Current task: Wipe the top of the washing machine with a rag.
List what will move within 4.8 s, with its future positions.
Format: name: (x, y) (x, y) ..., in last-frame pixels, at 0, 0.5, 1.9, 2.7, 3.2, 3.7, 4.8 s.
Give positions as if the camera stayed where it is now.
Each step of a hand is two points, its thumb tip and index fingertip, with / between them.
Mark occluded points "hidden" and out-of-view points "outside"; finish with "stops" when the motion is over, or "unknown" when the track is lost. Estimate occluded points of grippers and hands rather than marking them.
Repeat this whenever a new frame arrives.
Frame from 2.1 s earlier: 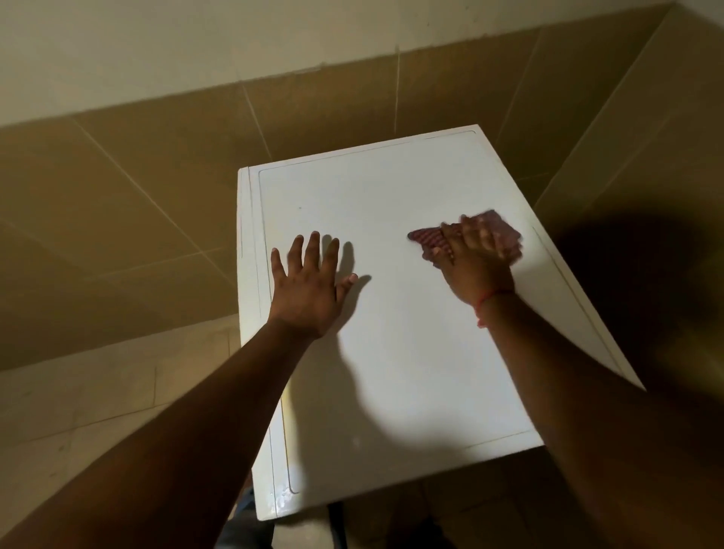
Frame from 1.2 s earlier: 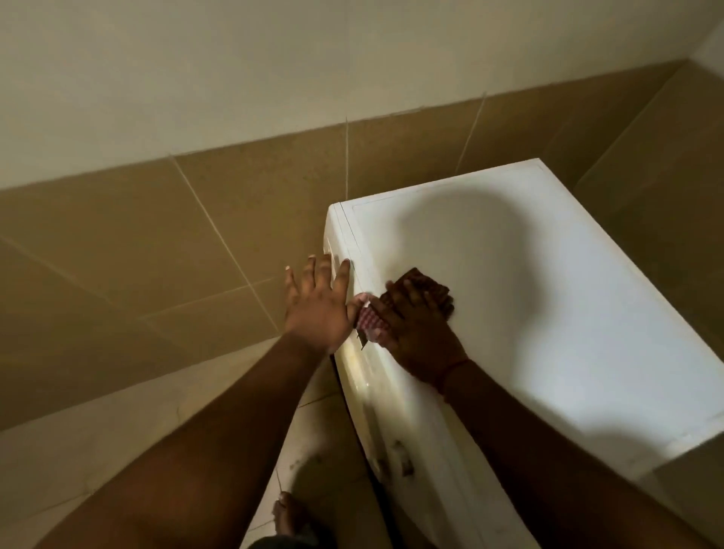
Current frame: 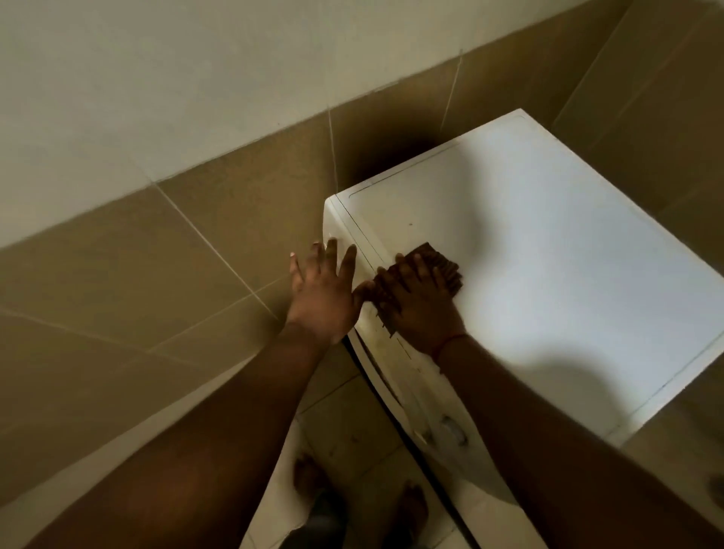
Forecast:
red checkered rag: (419, 276) (430, 268) (592, 198) (541, 160) (523, 131) (495, 129) (468, 225)
left hand: (369, 281)/(350, 241) (383, 266)/(370, 228) (459, 208)/(445, 181) (450, 200)/(434, 175) (447, 177)/(439, 151) (415, 182)/(408, 160) (418, 229)/(406, 195)
right hand: (388, 295)/(390, 266) (398, 299)/(395, 268) (557, 196)/(570, 183) (515, 162)/(523, 149) (499, 130)/(513, 120) (466, 135)/(473, 126) (441, 241)/(444, 217)

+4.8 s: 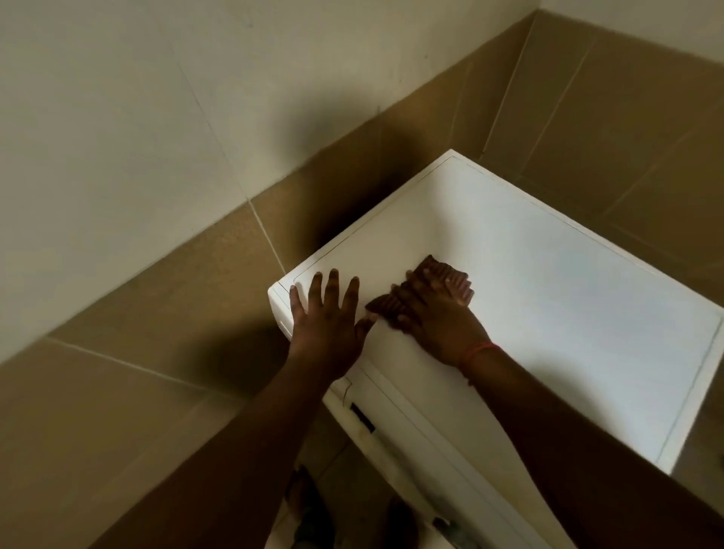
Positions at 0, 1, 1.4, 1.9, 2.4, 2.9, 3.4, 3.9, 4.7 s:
red checkered rag: (428, 289) (350, 327) (311, 277) (356, 246) (391, 214) (447, 233) (509, 265) (472, 319) (330, 327)
left hand: (374, 312)/(354, 273) (287, 348)/(259, 311) (272, 343)/(249, 303) (287, 322)/(275, 286) (339, 309)/(323, 269) (373, 303)/(349, 269) (402, 322)/(378, 289) (383, 357)/(357, 320) (251, 381)/(237, 346)
right hand: (403, 312)/(400, 283) (323, 361)/(319, 329) (279, 298)/(285, 270) (329, 263)/(333, 242) (356, 223)/(365, 208) (421, 247)/(422, 231) (485, 273)/(484, 253) (452, 344)/(447, 317) (309, 367)/(314, 319)

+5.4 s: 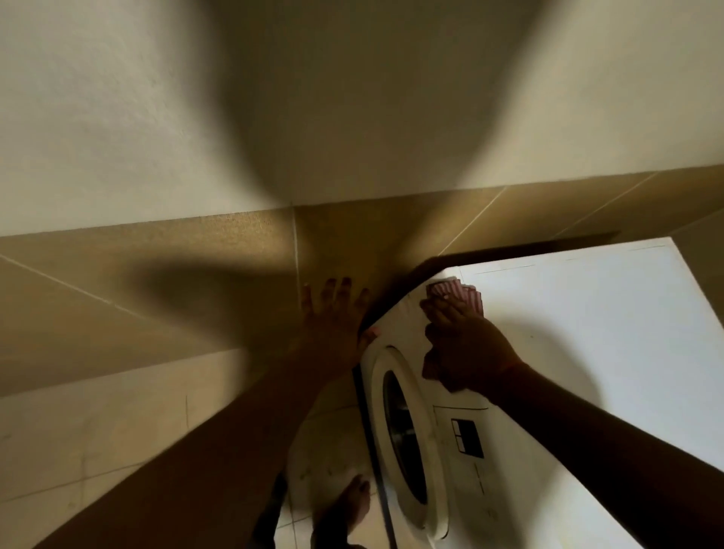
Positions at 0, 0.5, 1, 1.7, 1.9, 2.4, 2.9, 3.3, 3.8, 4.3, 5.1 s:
red checkered rag: (455, 306) (448, 307) (434, 301) (436, 357) (435, 308) (445, 325) (438, 327) (436, 361) (449, 325) (478, 369) (531, 476)
left hand: (378, 326)/(365, 285) (382, 328)/(364, 288) (395, 337)/(372, 294) (385, 342)/(364, 300) (388, 347)/(367, 305) (371, 346)/(350, 301) (353, 350)/(333, 305) (359, 353)/(339, 312) (392, 354)/(369, 305) (418, 356)/(395, 299) (475, 373)/(482, 328)
right hand: (445, 368)/(445, 335) (428, 363)/(424, 322) (415, 344)/(415, 296) (435, 399)/(420, 358) (416, 346)/(418, 301) (426, 371)/(427, 331) (444, 370)/(430, 343) (431, 423)/(425, 390) (426, 375)/(429, 328) (466, 416)/(455, 389) (495, 489)/(522, 447)

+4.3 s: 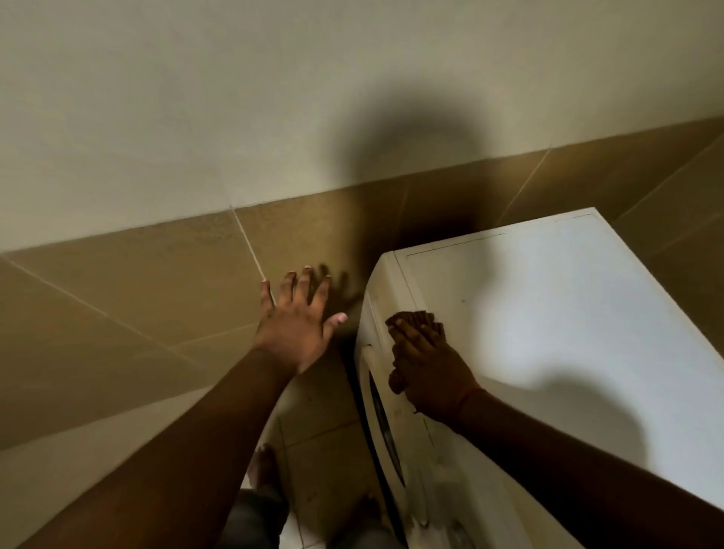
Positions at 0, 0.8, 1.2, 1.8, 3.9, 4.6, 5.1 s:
red checkered rag: (414, 331) (465, 416) (451, 395) (457, 419) (457, 421) (430, 484) (434, 497)
left hand: (341, 312)/(325, 273) (399, 326)/(410, 293) (417, 364)/(432, 326) (422, 365)/(444, 334) (428, 348)/(458, 328) (476, 411)/(501, 379) (476, 437)/(501, 400)
right hand: (405, 372)/(399, 353) (434, 431)/(457, 393) (414, 389)/(447, 364) (425, 416)/(458, 388) (465, 442)/(457, 466) (441, 496)/(447, 480) (442, 531)/(442, 518)

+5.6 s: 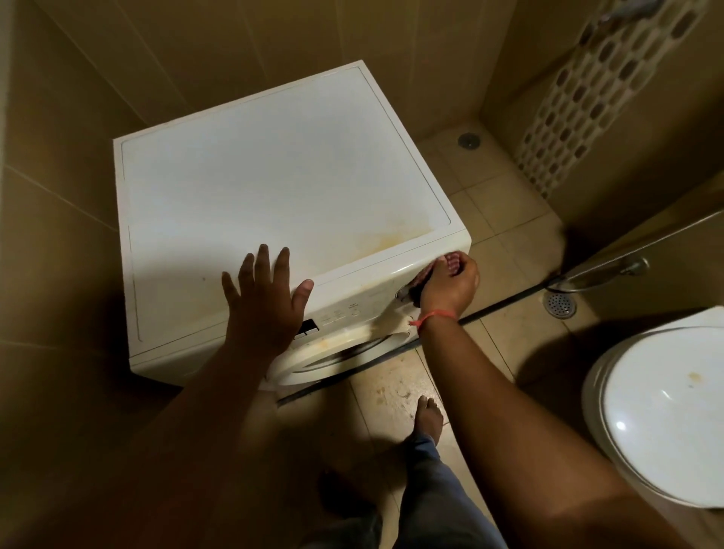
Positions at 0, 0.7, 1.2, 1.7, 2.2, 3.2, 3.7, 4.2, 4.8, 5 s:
red checkered rag: (437, 272) (376, 290) (409, 273) (435, 295) (449, 276) (372, 285) (434, 250) (435, 284) (400, 254) (395, 281)
left hand: (307, 282)/(282, 258) (307, 275)/(288, 245) (338, 266)/(318, 239) (358, 237)/(332, 214) (369, 232)/(341, 209) (290, 272)/(270, 242) (309, 264)/(289, 241) (317, 240)/(287, 221) (370, 239)/(359, 220) (390, 254)/(388, 233)
right hand: (442, 260)/(452, 252) (373, 296)/(375, 258) (410, 263)/(412, 238) (442, 294)/(443, 285) (460, 272)/(462, 254) (387, 289)/(401, 270) (462, 227)/(468, 226) (404, 270)/(406, 282) (417, 232)/(418, 219) (409, 256)/(409, 226)

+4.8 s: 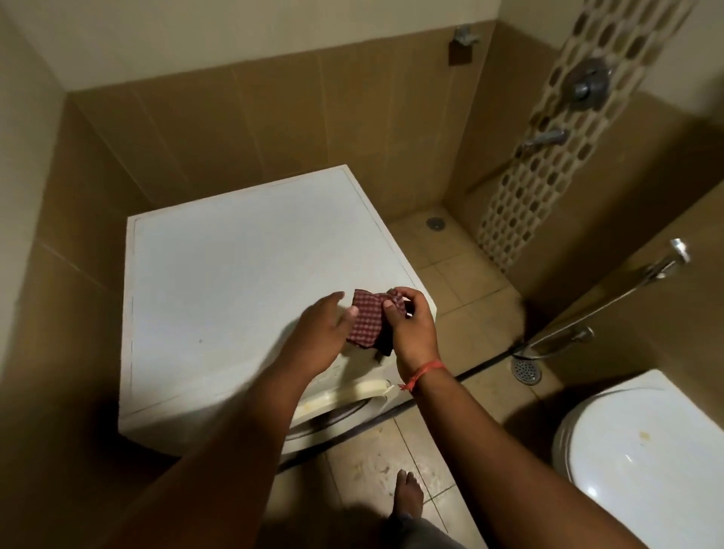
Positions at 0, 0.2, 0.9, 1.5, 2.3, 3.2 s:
red checkered rag: (377, 318) (373, 340) outside outside hidden hidden
left hand: (353, 306)/(343, 290) (369, 318)/(367, 301) (705, 547)/(691, 525) outside unknown
right hand: (390, 301)/(391, 290) (384, 319)/(384, 296) outside/(697, 544) outside unknown

